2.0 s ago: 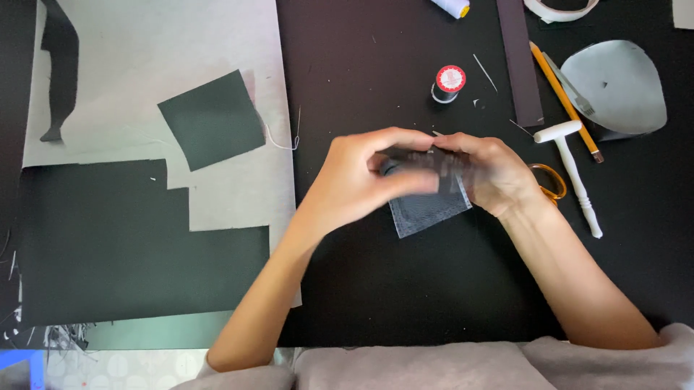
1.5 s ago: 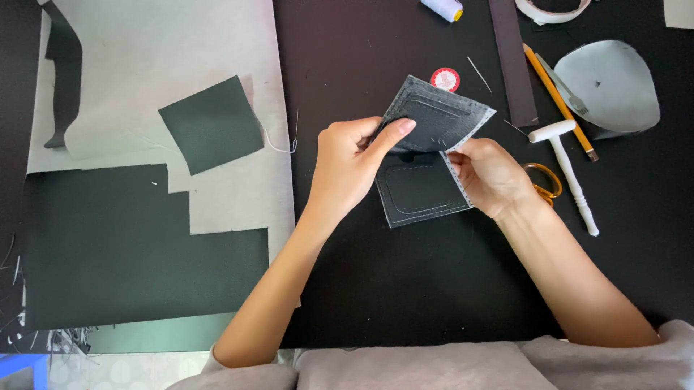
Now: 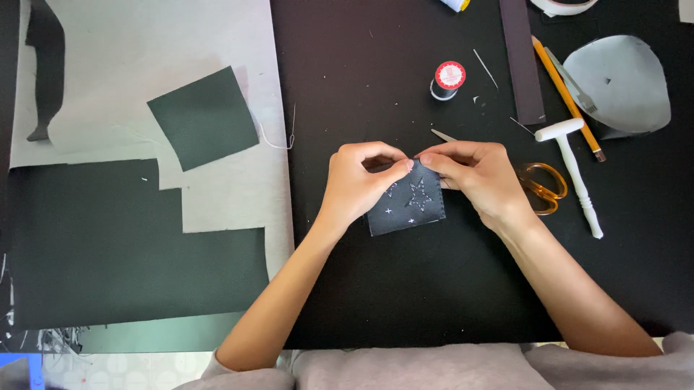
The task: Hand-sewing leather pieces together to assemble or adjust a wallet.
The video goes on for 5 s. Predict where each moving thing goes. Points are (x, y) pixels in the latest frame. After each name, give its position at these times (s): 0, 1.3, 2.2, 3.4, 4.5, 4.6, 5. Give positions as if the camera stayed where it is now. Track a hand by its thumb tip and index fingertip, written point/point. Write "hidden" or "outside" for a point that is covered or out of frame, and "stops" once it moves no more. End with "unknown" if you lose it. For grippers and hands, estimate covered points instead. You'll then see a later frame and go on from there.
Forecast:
black leather wallet with embroidered stars: (406, 196) (417, 169) (407, 186) (418, 193) (415, 192) (416, 192) (407, 188)
sewing needle with dark thread: hidden hidden hidden hidden hidden (422, 148) (415, 134)
left hand: (412, 164)/(410, 158) (419, 184)/(405, 137) (413, 156)/(407, 150) (419, 158)/(420, 155) (415, 156)/(417, 151) (417, 154)/(418, 148) (408, 142)/(414, 134)
right hand: (419, 159)/(420, 154) (439, 148)/(440, 141) (427, 156)/(426, 152) (431, 154)/(431, 148) (427, 151)/(429, 138) (429, 146)/(431, 138) (422, 121)/(424, 123)

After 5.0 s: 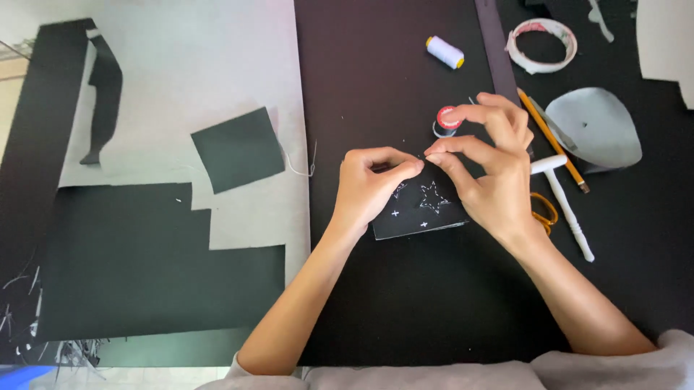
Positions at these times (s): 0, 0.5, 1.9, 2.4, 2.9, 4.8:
black leather wallet with embroidered stars: (418, 205) (407, 195) (407, 193) (369, 173) (410, 192) (407, 142)
sewing needle with dark thread: (424, 158) (409, 151) hidden hidden hidden hidden
left hand: (418, 166)/(423, 161) (407, 157)/(411, 150) (403, 158)/(405, 153) (358, 140)/(363, 137) (405, 154)/(403, 144) (360, 147)/(387, 152)
right hand: (429, 149)/(431, 150) (413, 144)/(414, 147) (456, 102)/(448, 107) unknown

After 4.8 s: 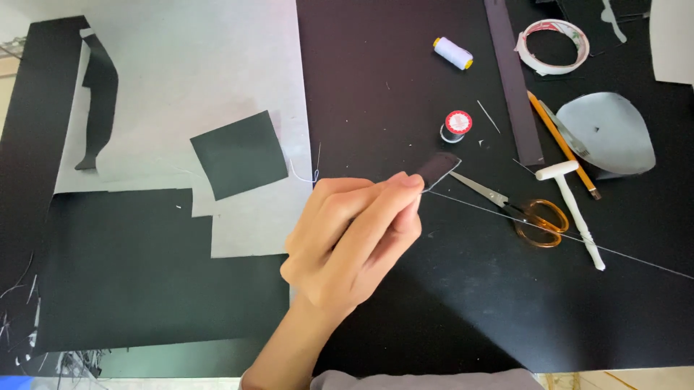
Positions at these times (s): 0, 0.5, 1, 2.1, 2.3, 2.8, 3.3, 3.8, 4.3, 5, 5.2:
black leather wallet with embroidered stars: (432, 173) (442, 176) (464, 182) (480, 259) (479, 245) (474, 253) (494, 252) (502, 259) (503, 259) (495, 256) (497, 257)
sewing needle with dark thread: hidden hidden hidden hidden hidden hidden (507, 237) (523, 245) (524, 245) (534, 241) (518, 239)
left hand: (379, 175)/(410, 185) (405, 174)/(424, 184) (423, 179)/(441, 196) (494, 228)/(475, 184) (477, 219)/(470, 207) (480, 213)/(477, 208) (496, 230)/(493, 224) (504, 238)/(502, 232) (503, 238)/(498, 232) (495, 227)/(490, 224) (495, 228)/(491, 222)

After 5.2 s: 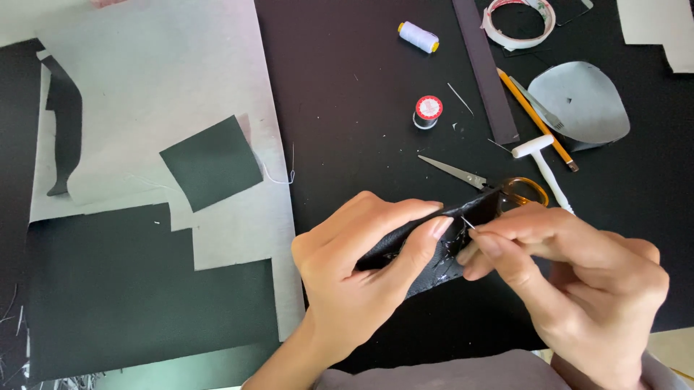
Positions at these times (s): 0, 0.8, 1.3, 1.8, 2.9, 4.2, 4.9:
black leather wallet with embroidered stars: (442, 245) (433, 224) (419, 206) (422, 208) (414, 214) (415, 254) (448, 225)
sewing needle with dark thread: (468, 223) (469, 166) (460, 168) (465, 164) (462, 163) (450, 228) (459, 240)
left hand: (439, 216)/(435, 210) (407, 183)/(420, 170) (402, 208)/(395, 184) (383, 190)/(382, 180) (380, 194)/(377, 194) (425, 233)/(424, 221) (420, 231)/(429, 235)
right hand: (484, 230)/(482, 233) (479, 175)/(471, 180) (467, 176)/(458, 178) (472, 175)/(462, 174) (469, 174)/(458, 174) (463, 235)/(462, 240) (474, 241)/(466, 258)

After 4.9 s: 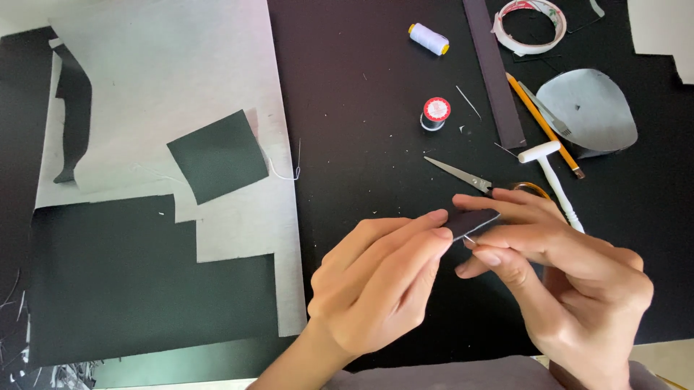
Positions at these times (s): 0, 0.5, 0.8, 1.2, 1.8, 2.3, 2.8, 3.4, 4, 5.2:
black leather wallet with embroidered stars: (461, 225) (459, 224) (459, 224) (457, 221) (436, 235) (431, 222) (433, 238) (451, 300) (439, 305) (453, 230)
sewing needle with dark thread: (470, 241) (470, 246) (469, 245) (468, 243) (486, 216) (485, 225) (470, 224) (465, 238) (447, 259) (453, 276)
left hand: (432, 230)/(441, 234) (433, 244)/(443, 240) (437, 235)/(440, 238) (434, 239)/(440, 236) (438, 218)/(427, 202) (415, 204)/(402, 187) (427, 219)/(423, 200) (432, 281)/(454, 225) (436, 314)/(427, 283) (422, 274)/(427, 242)
right hand: (485, 243)/(476, 259) (494, 248)/(478, 260) (489, 249)/(476, 263) (486, 246)/(473, 266) (497, 222)/(489, 229) (493, 229)/(487, 245) (481, 230)/(475, 232) (480, 245)/(467, 250) (468, 258)/(456, 263) (482, 284)/(461, 266)

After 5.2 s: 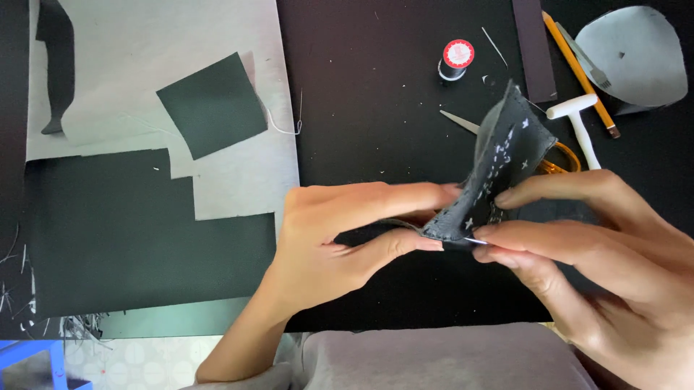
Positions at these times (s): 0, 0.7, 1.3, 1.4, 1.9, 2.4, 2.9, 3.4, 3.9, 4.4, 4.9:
black leather wallet with embroidered stars: (479, 186) (483, 184) (451, 255) (438, 258) (449, 167) (437, 177) (441, 164) (431, 172) (414, 156) (409, 178) (422, 189)
sewing needle with dark thread: (475, 241) (466, 240) hidden hidden hidden hidden hidden hidden hidden hidden (461, 183)
left hand: (438, 238)/(447, 200) (441, 237)/(450, 194) (414, 199)/(391, 267) (411, 186)/(393, 258) (396, 228)/(390, 178) (386, 206)/(393, 180) (353, 190)/(332, 205) (381, 194)/(411, 176) (377, 175)/(415, 150) (411, 193)/(375, 162) (432, 207)/(387, 155)
right hand: (509, 251)/(486, 229) (497, 255)/(484, 240) (530, 244)/(527, 258) (509, 245)/(500, 246) (507, 190)/(508, 178) (513, 185)/(503, 187) (503, 184)/(495, 180) (487, 190)/(481, 182) (472, 196)/(466, 189) (498, 229)/(486, 238) (465, 194)/(459, 188)

